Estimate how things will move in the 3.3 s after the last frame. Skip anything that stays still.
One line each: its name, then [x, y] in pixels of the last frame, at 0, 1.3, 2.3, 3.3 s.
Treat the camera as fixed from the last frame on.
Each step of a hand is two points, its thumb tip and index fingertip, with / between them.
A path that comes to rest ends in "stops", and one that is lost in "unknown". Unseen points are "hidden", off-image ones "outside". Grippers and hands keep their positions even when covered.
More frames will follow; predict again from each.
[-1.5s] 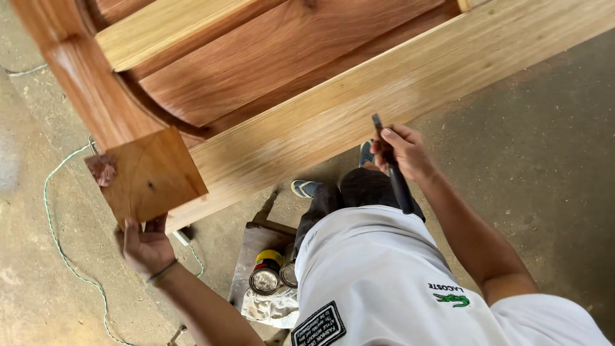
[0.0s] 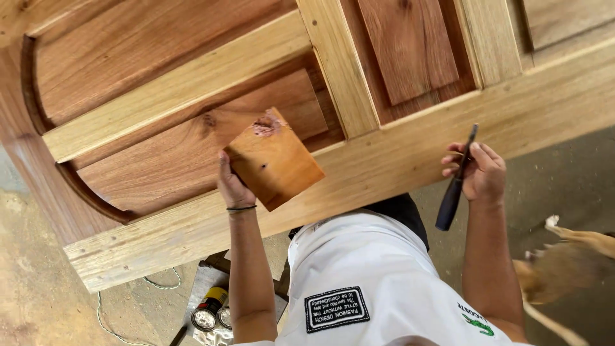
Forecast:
square wooden palette with putty: [273, 159] [321, 155] [312, 150] [306, 145]
dark-handled chisel: [456, 180] [472, 15] outside outside
left hand: [223, 150]/[235, 143] [278, 168]/[274, 169] [274, 156]/[279, 156] [279, 154]/[275, 152]
right hand: [473, 144]/[462, 149] outside outside outside/[613, 0]

